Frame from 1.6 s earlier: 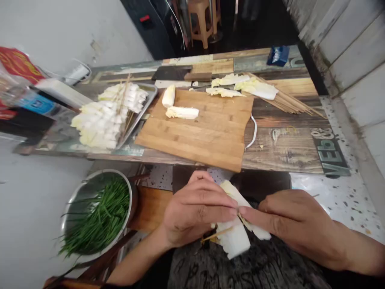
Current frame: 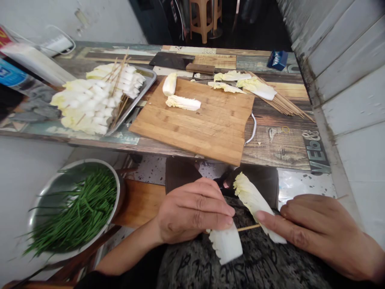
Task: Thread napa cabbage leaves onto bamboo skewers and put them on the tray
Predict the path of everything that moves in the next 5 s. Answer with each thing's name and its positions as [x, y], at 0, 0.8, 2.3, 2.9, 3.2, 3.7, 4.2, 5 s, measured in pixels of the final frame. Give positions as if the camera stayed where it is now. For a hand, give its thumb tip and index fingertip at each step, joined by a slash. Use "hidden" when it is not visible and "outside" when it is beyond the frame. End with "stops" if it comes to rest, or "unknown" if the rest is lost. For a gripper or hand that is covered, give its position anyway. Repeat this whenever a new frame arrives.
bamboo skewer: [248, 228] [247, 175] [236, 169] [237, 168] [241, 172] [244, 176] [253, 204] [245, 182]
long napa cabbage leaf: [257, 206] [236, 177] [249, 183] [251, 183] [253, 186] [252, 188] [258, 191] [266, 180]
broad napa cabbage leaf: [225, 239] [218, 181] [215, 182] [216, 184] [218, 184] [224, 189] [244, 227] [219, 192]
left hand: [227, 229]/[242, 229] [228, 174]/[228, 177] [225, 165]/[216, 172] [225, 169]/[220, 172] [224, 173]/[226, 169] [234, 179]/[238, 181] [236, 208]/[262, 215] [226, 185]/[231, 181]
right hand: [287, 228]/[257, 211] [255, 178]/[243, 181] [269, 184]/[261, 193] [270, 184]/[260, 194] [273, 185]/[260, 191] [269, 187]/[249, 184] [282, 195]/[266, 190] [295, 188]/[275, 176]

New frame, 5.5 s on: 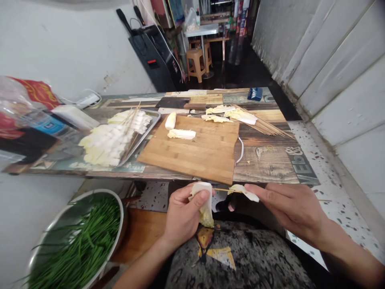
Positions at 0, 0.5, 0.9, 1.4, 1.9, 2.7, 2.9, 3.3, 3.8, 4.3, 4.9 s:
bamboo skewer: [223, 190] [223, 191] [228, 194] [229, 195] [236, 196] [317, 149] [314, 158] [319, 159] [307, 156] [258, 157] [242, 153]
long napa cabbage leaf: [242, 192] [241, 195] [239, 200] [237, 204] [230, 201] [299, 159] [299, 165] [304, 166] [299, 169] [249, 175] [246, 174]
broad napa cabbage leaf: [205, 203] [206, 204] [207, 205] [209, 207] [216, 208] [283, 151] [286, 157] [290, 158] [284, 162] [233, 172] [231, 169]
narrow napa cabbage leaf: [216, 119] [216, 119] [216, 119] [216, 119] [216, 119] [216, 119] [222, 121] [222, 120] [219, 116] [219, 149] [218, 150]
left hand: [208, 192]/[209, 192] [211, 194]/[213, 192] [215, 197]/[220, 197] [216, 198]/[221, 200] [223, 199]/[229, 206] [222, 127]/[225, 120] [225, 125]/[227, 118] [231, 123]/[230, 119] [227, 104]/[229, 109] [232, 141]/[226, 140] [231, 143]/[226, 145]
right hand: [264, 196]/[246, 187] [261, 199]/[245, 191] [261, 202]/[244, 195] [256, 202]/[241, 203] [240, 201]/[231, 207] [326, 172]/[315, 161] [327, 177]/[315, 169] [331, 178]/[314, 173] [326, 183]/[311, 181] [270, 169]/[265, 182] [263, 171]/[258, 183]

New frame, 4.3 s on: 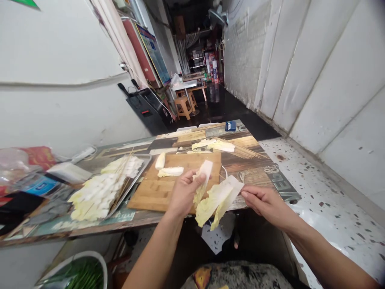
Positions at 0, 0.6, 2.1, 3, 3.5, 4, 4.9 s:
bamboo skewer: [232, 183] [219, 182] [224, 184] [231, 189] [244, 269] [246, 288] [245, 281]
long napa cabbage leaf: [227, 201] [224, 200] [228, 201] [232, 205] [258, 247] [256, 260] [247, 265]
broad napa cabbage leaf: [213, 201] [211, 199] [214, 200] [219, 202] [248, 258] [248, 274] [238, 276]
narrow napa cabbage leaf: [203, 180] [202, 182] [206, 183] [210, 186] outside outside outside
left hand: [207, 174]/[205, 172] [205, 175]/[204, 177] [210, 177]/[208, 175] [215, 182]/[216, 188] [220, 268]/[234, 262] [222, 268]/[230, 272] [223, 280]/[234, 275]
right hand: [241, 192]/[243, 205] [236, 195]/[237, 208] [240, 195]/[238, 206] [244, 198]/[244, 211] [286, 259]/[259, 240] [288, 283]/[257, 255] [279, 286]/[246, 259]

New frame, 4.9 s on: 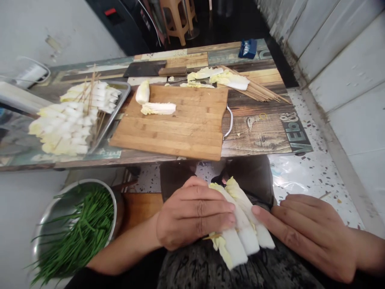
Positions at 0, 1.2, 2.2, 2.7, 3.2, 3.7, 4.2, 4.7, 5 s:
bamboo skewer: [247, 226] [283, 147] [292, 153] [288, 150] [239, 146] [238, 145] [220, 124] [215, 142] [215, 143]
long napa cabbage leaf: [250, 212] [272, 158] [274, 159] [272, 156] [237, 162] [236, 161] [227, 117] [218, 126] [219, 127]
broad napa cabbage leaf: [241, 222] [263, 153] [267, 153] [263, 150] [226, 158] [226, 157] [216, 116] [208, 123] [209, 124]
narrow napa cabbage leaf: [229, 243] [253, 147] [258, 146] [254, 143] [215, 154] [215, 154] [205, 112] [198, 123] [200, 124]
small napa cabbage leaf: hidden [200, 80] [192, 105] [196, 84] [199, 142] [205, 141] [173, 116] [164, 119] [164, 119]
yellow-tipped napa cabbage leaf: hidden hidden [211, 110] [186, 89] stops
left hand: [223, 225]/[237, 223] [211, 86]/[208, 84] [205, 113]/[212, 109] [200, 76]/[201, 88] [209, 133]/[207, 130] [214, 137]/[213, 130] [167, 116]/[177, 114] [216, 161]/[213, 141] [217, 161]/[212, 141]
right hand: [283, 232]/[254, 210] [296, 164]/[285, 169] [298, 168]/[284, 167] [296, 165]/[280, 164] [253, 158]/[240, 165] [252, 154]/[244, 166] [244, 140]/[231, 125] [235, 149]/[226, 146] [240, 150]/[228, 146]

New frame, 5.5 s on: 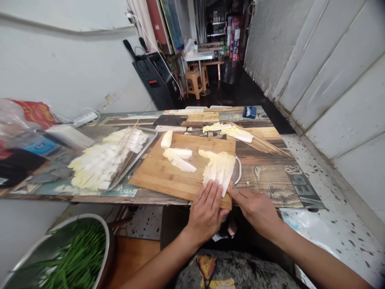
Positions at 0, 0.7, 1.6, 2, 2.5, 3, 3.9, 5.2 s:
bamboo skewer: [220, 186] [248, 149] [245, 193] [245, 193] [245, 192] [243, 188] [239, 189] [253, 178]
long napa cabbage leaf: [228, 174] [243, 152] [245, 209] [247, 207] [247, 208] [245, 206] [248, 208] [256, 197]
broad napa cabbage leaf: [220, 171] [235, 150] [235, 202] [236, 201] [236, 203] [234, 201] [237, 203] [244, 195]
narrow napa cabbage leaf: [211, 170] [227, 150] [222, 202] [224, 202] [224, 202] [223, 200] [226, 202] [234, 195]
small napa cabbage leaf: [182, 164] [186, 156] [207, 192] [209, 194] [209, 194] [207, 191] [210, 193] [224, 189]
left hand: [229, 211]/[225, 188] [194, 163]/[197, 166] [212, 175]/[211, 170] [215, 178]/[211, 177] [216, 178]/[211, 176] [215, 178]/[212, 176] [221, 182]/[217, 181] [215, 180]/[214, 166]
right hand: [242, 200]/[230, 190] [263, 163]/[257, 158] [257, 200]/[252, 209] [258, 200]/[253, 209] [258, 201]/[257, 214] [256, 197]/[257, 211] [259, 199]/[263, 215] [275, 189]/[273, 201]

